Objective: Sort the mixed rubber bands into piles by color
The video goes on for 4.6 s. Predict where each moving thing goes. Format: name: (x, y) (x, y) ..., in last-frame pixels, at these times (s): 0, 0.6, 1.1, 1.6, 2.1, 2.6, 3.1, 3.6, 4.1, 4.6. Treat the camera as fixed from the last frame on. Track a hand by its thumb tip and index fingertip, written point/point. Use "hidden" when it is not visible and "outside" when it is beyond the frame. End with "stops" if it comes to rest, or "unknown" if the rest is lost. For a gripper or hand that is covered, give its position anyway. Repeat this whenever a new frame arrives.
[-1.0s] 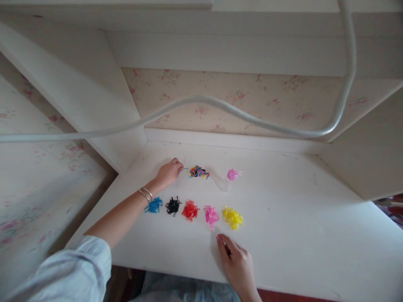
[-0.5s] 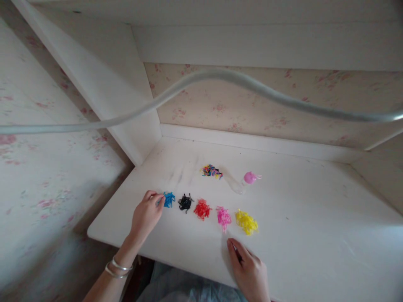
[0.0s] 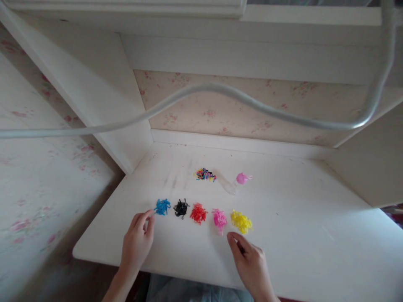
clear bottle with pink cap: (239, 183) (239, 183) (244, 178) (248, 181) (238, 176) (238, 180) stops
blue rubber band: hidden (214, 178) (212, 182) (221, 178) (230, 175) (228, 182) (229, 183) (237, 192) (164, 205) hidden
left hand: (154, 218)/(153, 212) (155, 225)/(156, 220) (155, 225)/(157, 221) (157, 226)/(158, 221) (159, 226)/(162, 224) stops
right hand: (230, 237)/(226, 237) (215, 182)/(216, 184) (216, 183)/(217, 183) (244, 172)/(247, 171) (234, 178)/(233, 178) (232, 186)/(231, 185) (233, 188)/(231, 187) (239, 198)/(237, 195) (166, 209)/(166, 211) (199, 225)/(194, 223)

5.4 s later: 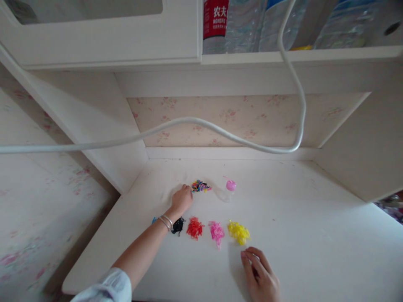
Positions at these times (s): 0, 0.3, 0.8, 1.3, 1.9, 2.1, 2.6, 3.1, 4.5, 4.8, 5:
blue rubber band: hidden hidden (191, 188) (171, 205) (153, 224) hidden hidden hidden hidden hidden hidden
left hand: (191, 191)/(191, 191) (192, 191)/(191, 189) (190, 190)/(190, 192) (167, 207)/(166, 208) (151, 231)/(152, 228) (152, 240)/(153, 236) (149, 245)/(149, 240) (150, 244)/(150, 238) (157, 245)/(157, 240) (189, 219)/(192, 218) (202, 210)/(202, 211)
right hand: (245, 259)/(241, 256) (244, 259)/(239, 256) (244, 260)/(239, 257) (242, 261)/(240, 257) (241, 258)/(240, 257) (243, 251)/(241, 252) (203, 203)/(204, 199) (208, 194)/(209, 192) (254, 233)/(252, 232) (264, 243)/(261, 244) (262, 240)/(258, 242)

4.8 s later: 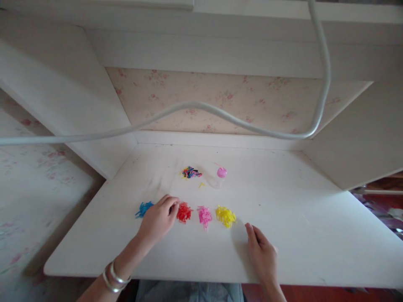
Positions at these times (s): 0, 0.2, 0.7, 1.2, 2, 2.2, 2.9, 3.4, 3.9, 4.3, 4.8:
yellow rubber band: (201, 185) (201, 185) (201, 185) (201, 185) (201, 185) (201, 185) (201, 184) (225, 207) hidden hidden hidden
left hand: (177, 205)/(180, 204) (191, 196)/(191, 197) (198, 186)/(197, 189) (211, 195)/(209, 198) (180, 221)/(178, 222) (161, 230)/(158, 239) (158, 234)/(157, 243) (160, 236)/(158, 243) (161, 236)/(158, 244) (178, 197)/(177, 200) (183, 178)/(183, 178)
right hand: (248, 226)/(245, 227) (247, 224)/(243, 225) (246, 224)/(241, 225) (245, 223)/(240, 225) (243, 220)/(239, 223) (226, 207)/(223, 209) (206, 189)/(206, 189) (228, 206)/(226, 207) (237, 216)/(235, 215) (242, 231)/(240, 229) (243, 227)/(240, 226)

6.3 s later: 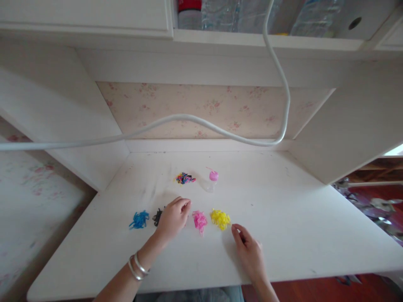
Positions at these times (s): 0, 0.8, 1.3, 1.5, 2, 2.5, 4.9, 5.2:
yellow rubber band: hidden hidden (180, 186) (179, 189) (218, 214) hidden hidden hidden
left hand: (190, 203)/(192, 208) (139, 237)/(135, 254) (140, 236)/(136, 254) (140, 237)/(138, 253) (145, 239)/(143, 252) (147, 235)/(145, 248) (133, 244)/(134, 242) (133, 243)/(137, 242)
right hand: (234, 229)/(231, 228) (182, 190)/(183, 192) (181, 187)/(182, 190) (180, 191)/(181, 194) (220, 215)/(219, 215) (226, 221)/(225, 220) (193, 210)/(190, 207) (184, 197)/(184, 194)

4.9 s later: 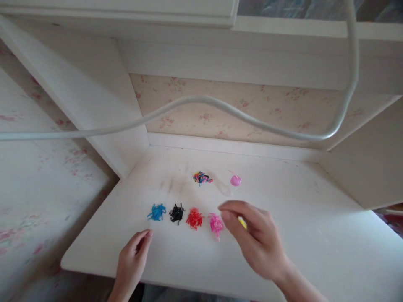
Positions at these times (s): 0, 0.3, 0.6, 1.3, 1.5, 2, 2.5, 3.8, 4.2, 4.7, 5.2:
blue rubber band: (200, 185) (200, 185) (197, 187) (199, 185) (190, 191) (155, 209) hidden hidden hidden hidden hidden
yellow rubber band: hidden hidden hidden hidden hidden hidden hidden (195, 176) (198, 176) (244, 223) hidden
left hand: (152, 235)/(152, 233) (153, 235)/(155, 234) (153, 235)/(156, 233) (154, 236)/(158, 235) (155, 236)/(159, 236) (155, 236)/(158, 237) (162, 233)/(166, 233) (193, 177)/(191, 179) (197, 178)/(196, 181) (245, 222)/(240, 225) (210, 210)/(210, 216)
right hand: (228, 219)/(221, 213) (202, 197)/(202, 194) (199, 187)/(200, 188) (201, 186)/(201, 189) (193, 191)/(193, 195) (159, 206)/(161, 213) (239, 229)/(238, 227) (252, 234)/(247, 235) stops

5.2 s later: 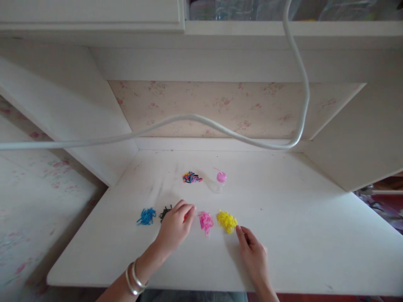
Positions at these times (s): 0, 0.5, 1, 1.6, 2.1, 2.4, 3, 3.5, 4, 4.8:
pink rubber band: hidden hidden (191, 182) (194, 181) (197, 190) (206, 215) hidden hidden hidden hidden
pink rubber band: hidden hidden hidden hidden hidden hidden hidden hidden (183, 178) (208, 218)
left hand: (194, 208)/(196, 215) (147, 235)/(145, 250) (149, 239)/(149, 251) (151, 239)/(152, 248) (152, 240)/(153, 249) (154, 241)/(155, 247) (159, 238)/(159, 245) (184, 192)/(184, 193) (182, 181)/(181, 182) (206, 216)/(207, 219)
right hand: (238, 228)/(235, 229) (200, 212)/(199, 217) (191, 182)/(195, 183) (194, 182)/(197, 185) (198, 191)/(197, 193) (208, 217)/(206, 218) (224, 230)/(222, 229) (234, 234)/(233, 232) (234, 234)/(231, 232) (232, 233)/(229, 233)

